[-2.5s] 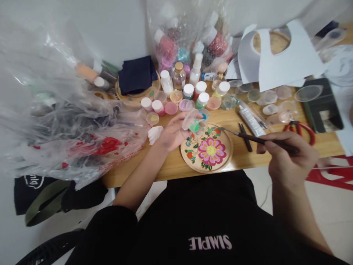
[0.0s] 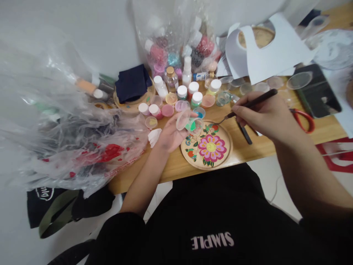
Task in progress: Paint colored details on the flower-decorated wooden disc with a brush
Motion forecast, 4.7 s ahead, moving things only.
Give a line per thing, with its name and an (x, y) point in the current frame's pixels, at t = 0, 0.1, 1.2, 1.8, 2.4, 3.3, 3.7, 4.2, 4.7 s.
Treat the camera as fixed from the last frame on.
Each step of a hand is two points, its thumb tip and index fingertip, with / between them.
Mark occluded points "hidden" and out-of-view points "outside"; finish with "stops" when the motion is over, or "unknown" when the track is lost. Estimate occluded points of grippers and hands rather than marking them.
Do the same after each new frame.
dark-handled palette knife: (243, 108) (242, 108) (244, 109) (243, 109) (243, 109) (258, 106) (251, 103) (233, 106) (236, 107)

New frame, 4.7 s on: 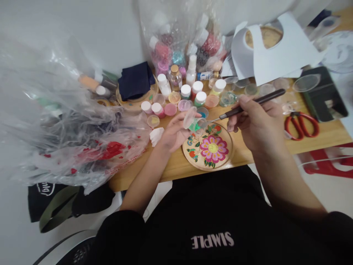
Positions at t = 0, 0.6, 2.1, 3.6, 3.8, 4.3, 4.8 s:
dark-handled palette knife: (242, 108) (259, 114) (260, 114) (258, 118) (257, 118) stops
right hand: (237, 95)/(235, 110) (252, 105)/(255, 113) (256, 106)/(258, 114) (254, 110)/(252, 119) (254, 110)/(252, 119) stops

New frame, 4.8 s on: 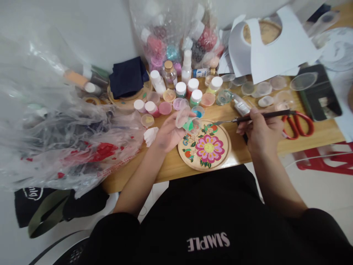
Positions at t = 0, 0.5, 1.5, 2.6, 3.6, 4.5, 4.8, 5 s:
right hand: (248, 108)/(246, 118) (249, 108)/(247, 117) (247, 109)/(246, 119) (254, 106)/(254, 118) (248, 109)/(247, 118) stops

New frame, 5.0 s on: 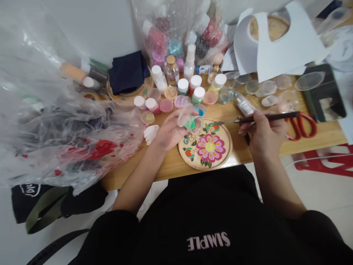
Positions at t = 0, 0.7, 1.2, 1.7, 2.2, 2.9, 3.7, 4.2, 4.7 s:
right hand: (252, 108)/(251, 119) (251, 108)/(250, 118) (251, 108)/(250, 118) (251, 108)/(249, 118) (251, 108)/(250, 117) (251, 108)/(249, 118) (253, 108)/(251, 118) (254, 107)/(252, 119) (255, 115)/(257, 119)

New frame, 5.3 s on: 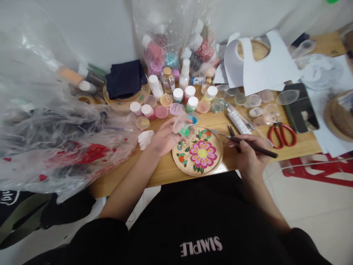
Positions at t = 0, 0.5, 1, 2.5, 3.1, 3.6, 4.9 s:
dark-handled palette knife: (243, 143) (241, 146) (236, 146) (241, 145) (239, 143) stops
right hand: (238, 140)/(237, 137) (227, 142)/(231, 141) (224, 140)/(226, 142) (222, 138)/(227, 138) (220, 138)/(224, 138) (219, 137)/(223, 137) (219, 138)/(220, 138)

